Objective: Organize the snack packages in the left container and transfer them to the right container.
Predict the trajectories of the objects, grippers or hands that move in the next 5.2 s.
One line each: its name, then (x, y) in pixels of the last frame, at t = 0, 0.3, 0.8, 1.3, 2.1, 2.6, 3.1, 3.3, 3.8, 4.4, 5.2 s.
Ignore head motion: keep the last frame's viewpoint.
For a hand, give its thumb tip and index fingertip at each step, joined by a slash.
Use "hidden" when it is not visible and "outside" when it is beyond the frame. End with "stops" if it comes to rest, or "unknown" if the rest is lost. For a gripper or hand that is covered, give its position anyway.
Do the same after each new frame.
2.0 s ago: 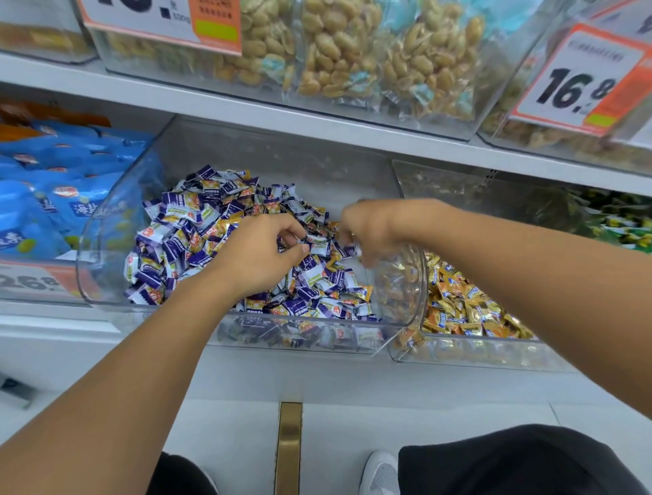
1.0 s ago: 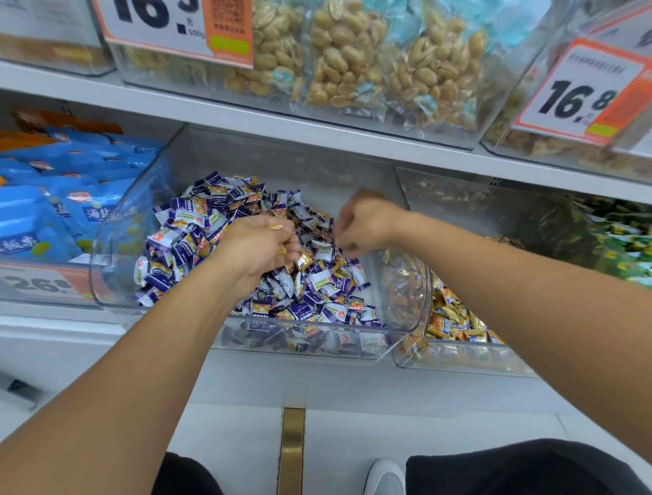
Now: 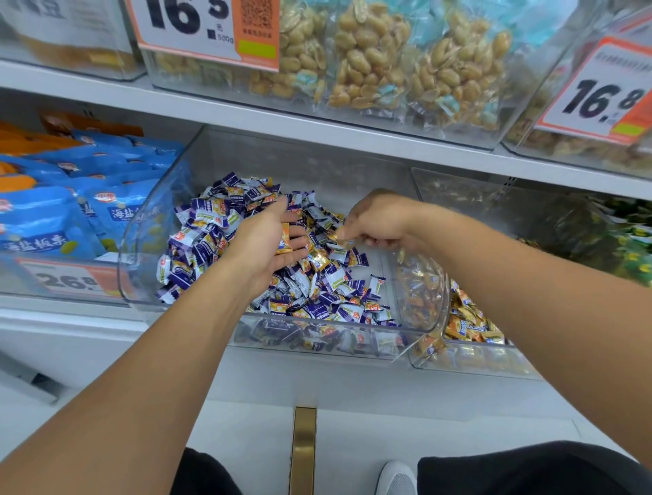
handful of gold-wrapped candies: (284, 239) (277, 239) (291, 224) (276, 233) (292, 237) (294, 240) (294, 243) (294, 243) (296, 242) (300, 246) (470, 233)
handful of gold-wrapped candies: hidden hidden (357, 233) (360, 232) (365, 231) (342, 238) (344, 243) (341, 239) (359, 258) (355, 232) (517, 256)
left hand: (286, 200)/(301, 219) (277, 222)/(286, 211) (297, 211)/(298, 206) (279, 219)/(289, 211) (293, 227)/(299, 219) (299, 231)/(302, 223) (298, 233)/(303, 225) (298, 233)/(303, 225) (299, 234)/(305, 226) (307, 238)/(310, 229) (483, 226)/(495, 210)
right hand: (336, 240)/(345, 243) (316, 261)/(341, 262) (344, 197)/(343, 201) (331, 240)/(344, 232) (353, 236)/(350, 233) (337, 253)/(342, 238) (344, 255)/(348, 234) (342, 252)/(349, 247) (354, 253)/(355, 246) (342, 234)/(342, 233) (527, 244)/(511, 238)

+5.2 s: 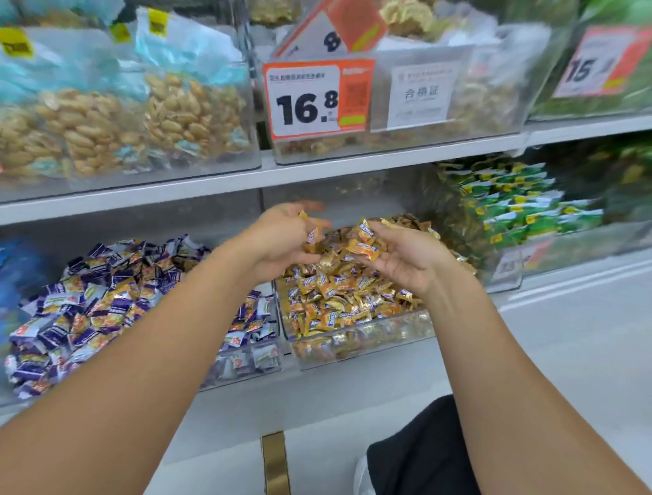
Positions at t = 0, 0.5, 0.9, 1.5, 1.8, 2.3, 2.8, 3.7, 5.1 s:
handful of gold-wrapped candies: (365, 242) (388, 236) hidden hidden hidden hidden hidden hidden hidden
handful of gold-wrapped candies: hidden hidden hidden hidden hidden hidden (70, 283) (114, 269) (61, 296)
pile of purple-and-white snack packets: (127, 306) (127, 306) (127, 306) (127, 306) (127, 306) (127, 306) (127, 306) (127, 306) (128, 320)
left hand: (319, 227)/(328, 209) (331, 224)/(343, 213) (187, 287)/(175, 261) (136, 307)/(111, 277) (145, 302)/(126, 269) (133, 284)/(125, 262) (80, 283)/(74, 277) (96, 244)/(115, 257) (70, 292)/(75, 294)
right hand: (369, 229)/(362, 226) (398, 222)/(371, 230) (284, 257)/(278, 242) (221, 243)/(228, 245) (205, 264)/(223, 259) (193, 248)/(197, 249) (146, 299)/(160, 272) (126, 254)/(129, 255) (174, 309)/(191, 309)

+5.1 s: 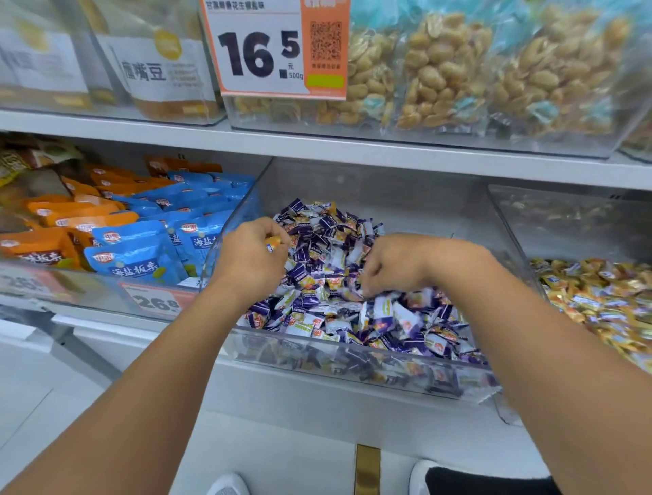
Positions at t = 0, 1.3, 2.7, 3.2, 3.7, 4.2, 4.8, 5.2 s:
handful of gold-wrapped candies: (273, 243) (291, 262) (301, 240) (302, 250) (329, 242) (307, 249) (300, 249) (304, 265)
left hand: (279, 241)/(286, 245) (305, 260)/(306, 270) (313, 227)/(321, 234) (314, 217)/(324, 223) (330, 213)/(337, 225) (309, 227)/(314, 233) (301, 216)/(312, 233) (315, 230)/(324, 247)
right hand: (360, 290)/(376, 296) (414, 258)/(402, 256) (363, 270)/(359, 268) (356, 284)/(364, 276) (342, 242)/(345, 248) (389, 222)/(390, 230) (353, 241)/(358, 250) (384, 269)/(378, 265)

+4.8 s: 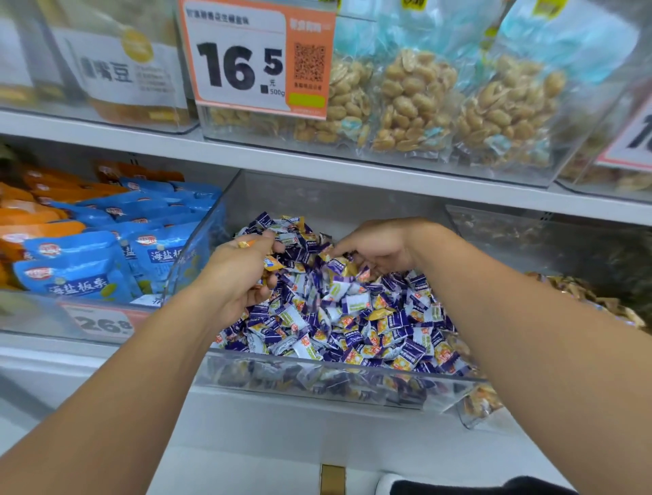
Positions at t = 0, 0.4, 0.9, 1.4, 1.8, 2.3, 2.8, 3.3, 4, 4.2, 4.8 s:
handful of gold-wrapped candies: (270, 262) (275, 279) (272, 280) (277, 276) (274, 275) (352, 288) (516, 259) hidden hidden hidden hidden
gold-orange wrapped candies: hidden hidden hidden (365, 265) (379, 267) (400, 270) (600, 279) (633, 309) hidden hidden hidden
left hand: (272, 228)/(284, 246) (287, 243)/(296, 260) (282, 243)/(293, 262) (281, 241)/(308, 259) (274, 242)/(304, 260) (378, 260)/(387, 274) (549, 281)/(538, 262) (517, 307)/(579, 262) (456, 287)/(480, 281) (392, 282)/(401, 270) (312, 283)/(316, 279)
right hand: (324, 254)/(328, 263) (356, 284)/(350, 279) (319, 325)/(309, 309) (363, 225)/(356, 250) (347, 295)/(351, 295) (419, 267)/(424, 271) (614, 285)/(619, 288) outside outside/(599, 274) (627, 284)/(618, 291) (371, 284)/(382, 286)

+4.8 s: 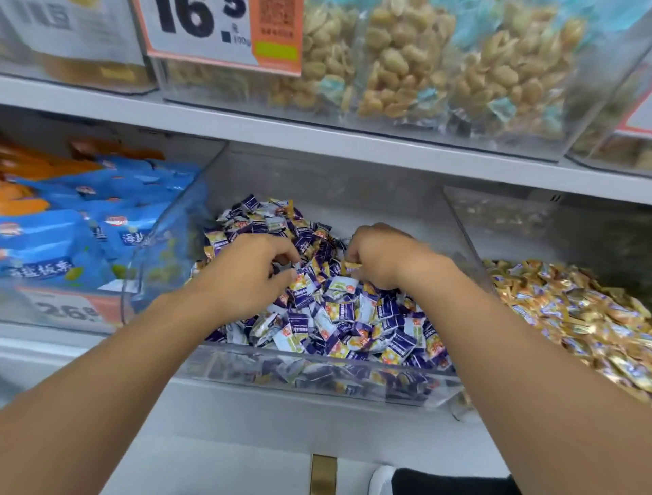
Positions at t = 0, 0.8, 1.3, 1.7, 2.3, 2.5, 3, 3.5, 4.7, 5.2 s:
handful of gold-wrapped candies: hidden hidden hidden hidden (221, 263) (221, 257) (234, 259) (241, 254) (290, 254) (311, 252)
handful of gold-wrapped candies: hidden hidden hidden hidden hidden hidden (353, 232) hidden (333, 251) (372, 262)
pile of purple-and-white snack packets: (321, 296) (312, 293) (316, 303) (320, 319) stops
left hand: (295, 269)/(299, 265) (234, 238)/(231, 252) (206, 247)/(214, 232) (254, 281)/(253, 289) (242, 272)/(249, 246) (253, 271)/(253, 237) (252, 278)/(267, 244) (277, 263)/(276, 246) (290, 267)/(281, 277) (336, 261)/(333, 271)
right hand: (358, 272)/(369, 274) (238, 193)/(235, 190) (228, 209)/(239, 244) (321, 270)/(289, 280) (328, 266)/(310, 258) (348, 275)/(324, 257) (349, 246)/(348, 245) (317, 286)/(339, 286) (340, 245)/(338, 251) (346, 204)/(330, 246)

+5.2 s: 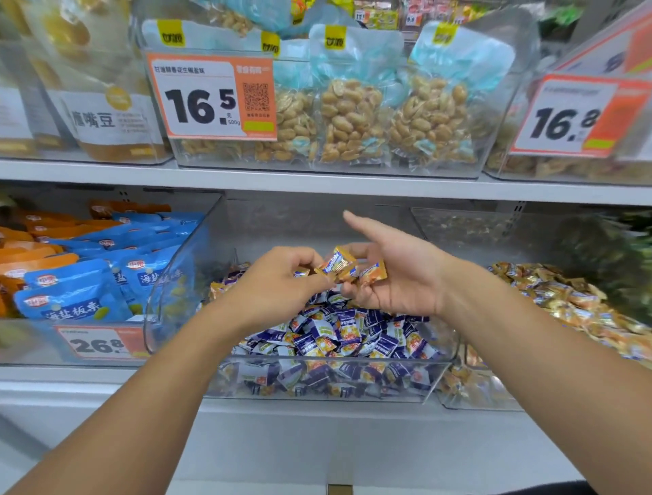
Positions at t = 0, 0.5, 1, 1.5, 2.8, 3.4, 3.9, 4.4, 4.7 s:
handful of gold-wrapped candies: (311, 269) (469, 262) hidden hidden hidden hidden hidden hidden hidden
handful of gold-wrapped candies: (363, 272) (545, 291) hidden hidden hidden hidden hidden hidden hidden
pile of purple-and-white snack packets: (326, 332) (326, 332) (326, 332) (326, 332) (309, 303) (326, 319) stops
left hand: (332, 275)/(331, 284) (464, 287)/(493, 234) (496, 251)/(541, 236) (249, 312)/(250, 319) (185, 276)/(209, 251) (235, 291)/(242, 275) (239, 319)/(238, 309) (228, 320)/(257, 301) (235, 337)/(254, 306)
right hand: (335, 227)/(327, 264) (564, 244)/(515, 272) outside/(577, 250) (326, 328)/(308, 319) (216, 380)/(209, 382) (307, 281)/(303, 278) (293, 295)/(303, 285) (293, 312)/(303, 297) (292, 274)/(290, 284)

